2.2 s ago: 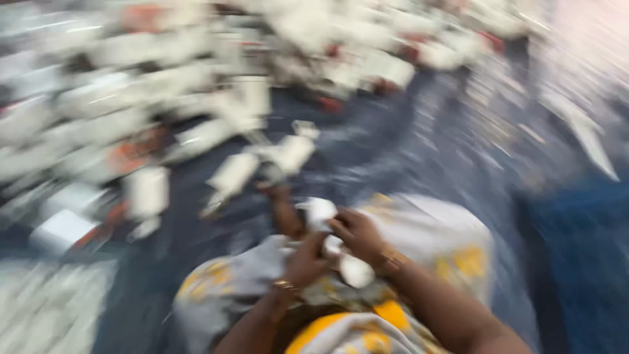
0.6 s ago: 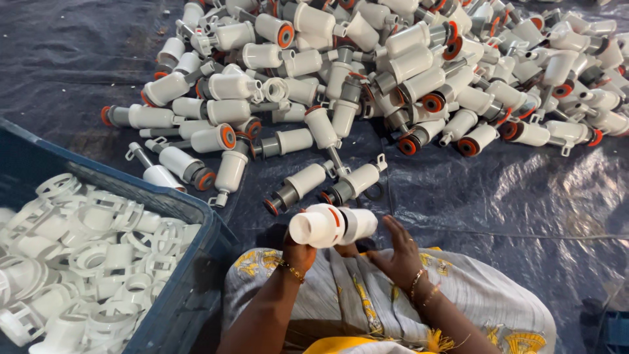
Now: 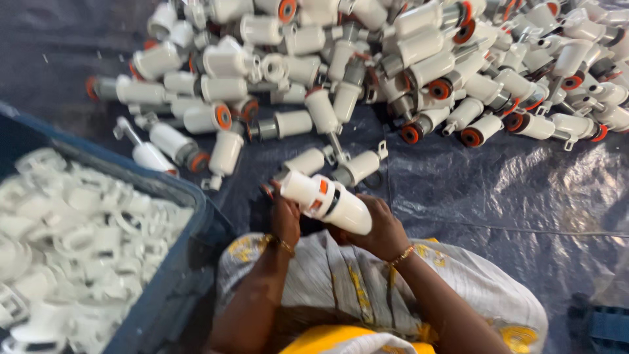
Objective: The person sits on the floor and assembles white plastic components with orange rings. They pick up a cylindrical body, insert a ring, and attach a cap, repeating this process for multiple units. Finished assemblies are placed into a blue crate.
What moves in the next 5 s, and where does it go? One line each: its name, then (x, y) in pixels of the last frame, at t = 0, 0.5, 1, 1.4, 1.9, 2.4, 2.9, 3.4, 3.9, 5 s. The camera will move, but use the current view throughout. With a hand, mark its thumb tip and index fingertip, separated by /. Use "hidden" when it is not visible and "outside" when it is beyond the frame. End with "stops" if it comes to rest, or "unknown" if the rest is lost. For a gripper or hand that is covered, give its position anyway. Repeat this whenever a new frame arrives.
white flush valve with slotted cap: (329, 202) (329, 218) (326, 220) (329, 220) (332, 222) (333, 213) (336, 205) (339, 215) (345, 211) (349, 208)
left hand: (294, 183)/(287, 175) (295, 186)/(291, 172) (301, 188)/(293, 181) (306, 191)/(298, 183) (309, 190)/(305, 179) (309, 183)/(307, 175) (311, 175)/(305, 168) (314, 185)/(316, 165) (338, 204)/(331, 189) (350, 203)/(341, 184)
right hand: (343, 236)/(358, 196) (339, 252)/(350, 216) (334, 251)/(344, 216) (342, 250)/(347, 220) (349, 251)/(349, 227) (348, 253)/(359, 219) (352, 243)/(351, 216) (360, 235)/(346, 235) (359, 240)/(365, 207) (357, 244)/(370, 204)

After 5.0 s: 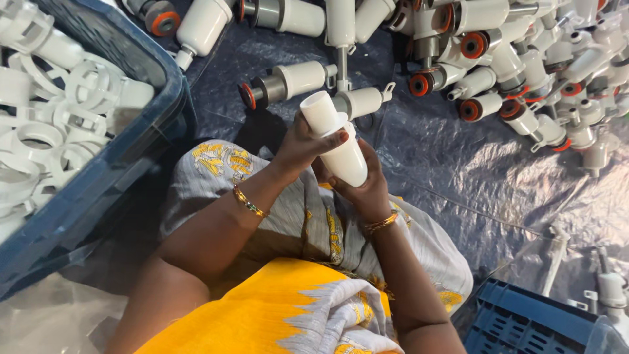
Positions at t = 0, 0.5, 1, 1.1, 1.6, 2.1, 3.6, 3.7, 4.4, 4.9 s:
white flush valve with slotted cap: (336, 141) (347, 157) (347, 149) (336, 133) (364, 133) (418, 158) (396, 162) (390, 158) (380, 188) (387, 198)
black rubber ring: hidden hidden hidden hidden hidden hidden hidden hidden (372, 202) (399, 224)
left hand: (343, 136)/(337, 111) (350, 143)/(349, 116) (338, 118)/(348, 108) (321, 102)/(325, 95) (316, 116)/(336, 122) (361, 155)/(356, 147) (331, 169)/(330, 139) (334, 168)/(335, 136) (382, 223)/(374, 196) (401, 245)/(403, 218)
right hand: (331, 182)/(356, 144) (369, 186)/(333, 181) (372, 169)/(341, 156) (367, 159)/(366, 143) (382, 151)/(392, 129) (396, 153)/(435, 140) (428, 170)/(404, 150) (420, 168)/(397, 148) (408, 177)/(365, 155) (403, 179)/(365, 158)

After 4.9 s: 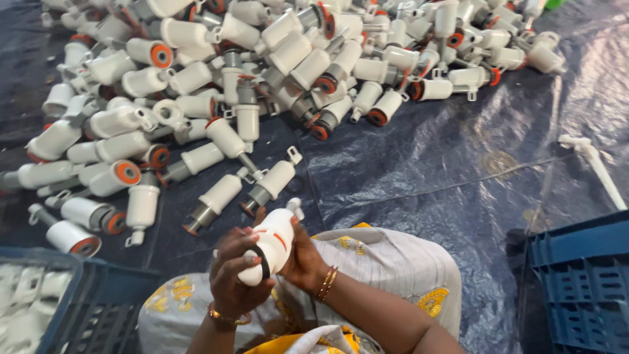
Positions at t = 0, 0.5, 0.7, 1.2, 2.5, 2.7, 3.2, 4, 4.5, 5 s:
white flush valve with slotted cap: (272, 244) (265, 236) (278, 223) (286, 222) (259, 253) (242, 276) (254, 270) (423, 150) hidden hidden
black rubber ring: (258, 264) (232, 248) (235, 246) (269, 248) (214, 244) (186, 273) (214, 266) hidden hidden hidden
left hand: (278, 279)/(257, 257) (248, 256)/(239, 248) (251, 255)/(241, 243) (280, 265)/(263, 254) (217, 258)/(206, 235) (204, 267)/(185, 251) (217, 275)/(193, 252) (259, 222)/(242, 188) (253, 212)/(253, 182) (271, 211)/(256, 187)
right hand: (296, 217)/(264, 220) (293, 217)/(260, 217) (308, 210)/(282, 212) (313, 197)/(284, 194) (283, 285)/(273, 237) (284, 311)/(265, 255) (278, 302)/(269, 246) (410, 174)/(404, 165) (386, 160)/(405, 146) (288, 208)/(293, 190)

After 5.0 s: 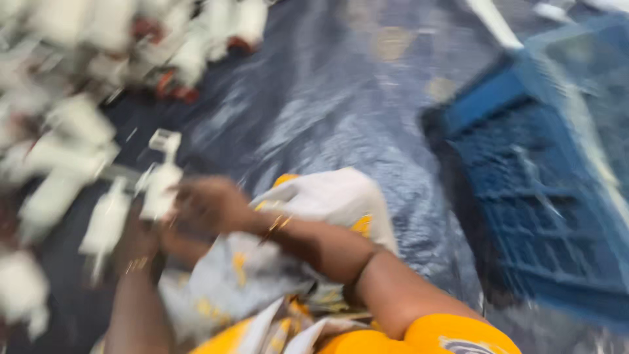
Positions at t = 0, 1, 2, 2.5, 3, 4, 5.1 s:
white valve body with orange ring: (160, 192) (167, 210) (186, 217) (177, 214) (178, 212) (194, 180) (159, 215)
white slotted cap: hidden hidden hidden hidden outside (212, 196) (202, 221)
left hand: (173, 212)/(141, 194) (181, 218)/(164, 214) outside outside outside (163, 216)/(164, 204) (174, 227)/(160, 211)
right hand: (174, 213)/(168, 191) (193, 229)/(193, 192) (225, 226)/(212, 213) (205, 223)/(191, 214) (192, 211)/(181, 199) (199, 187)/(196, 180) (210, 233)/(204, 198)

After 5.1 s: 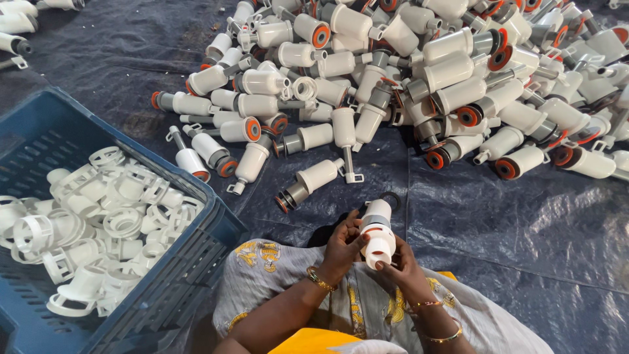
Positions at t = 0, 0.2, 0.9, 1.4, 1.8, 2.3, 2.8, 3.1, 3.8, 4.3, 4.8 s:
white valve body with orange ring: (376, 220) (377, 221) (376, 217) (374, 220) (374, 226) (380, 241) (379, 239) (375, 224) (376, 224) (375, 220) (380, 220)
white slotted cap: (378, 249) (378, 250) (384, 249) (380, 252) (380, 268) (390, 295) (389, 295) (382, 263) (392, 261) (366, 255) (372, 244)
left hand: (368, 235)/(360, 214) (368, 237)/(358, 213) (371, 239)/(369, 238) (366, 243)/(366, 239) (374, 260)/(371, 251) (386, 288)/(379, 272) (388, 282)/(378, 271) (373, 255)/(371, 252) (371, 252)/(375, 248) (360, 249)/(361, 232) (380, 244)/(381, 233)
right hand: (378, 263)/(388, 235) (379, 262)/(388, 240) (387, 258)/(389, 237) (388, 258)/(384, 243) (408, 252)/(402, 237) (397, 243)/(393, 250) (402, 245)/(389, 255) (393, 267)/(390, 245) (395, 270)/(396, 241) (360, 269)/(376, 242) (354, 251)/(367, 228)

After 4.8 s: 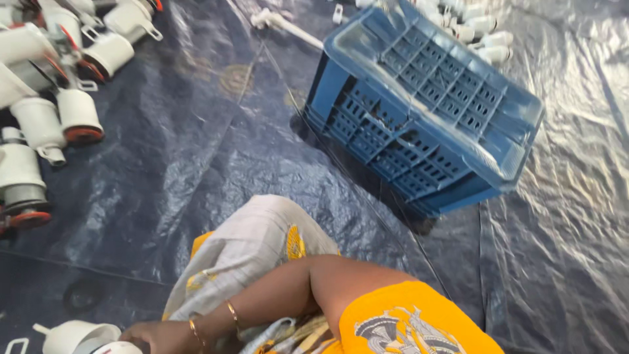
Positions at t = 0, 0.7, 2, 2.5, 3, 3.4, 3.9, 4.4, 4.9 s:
white valve body with orange ring: (79, 338) (85, 339) (75, 351) (79, 344) (87, 348) (79, 348) (99, 333) (110, 331) (122, 331)
white slotted cap: (118, 349) (151, 339) (142, 329) (154, 332) (157, 340) (150, 339) (165, 326) (175, 320) (202, 326)
left hand: (124, 332)/(114, 320) (128, 352)/(127, 340) (133, 345)/(130, 335) (130, 341)/(130, 334) (133, 343)/(134, 333) (133, 347)/(127, 339) (143, 352)/(140, 334) (165, 334)/(162, 322) (185, 331)/(172, 329)
right hand: outside (142, 342)/(127, 317) (152, 342)/(123, 304) (134, 329)/(129, 313) (132, 331)/(127, 323) (126, 324)/(123, 323) (134, 288)/(136, 309) (116, 303)/(134, 306) (135, 323)/(152, 316)

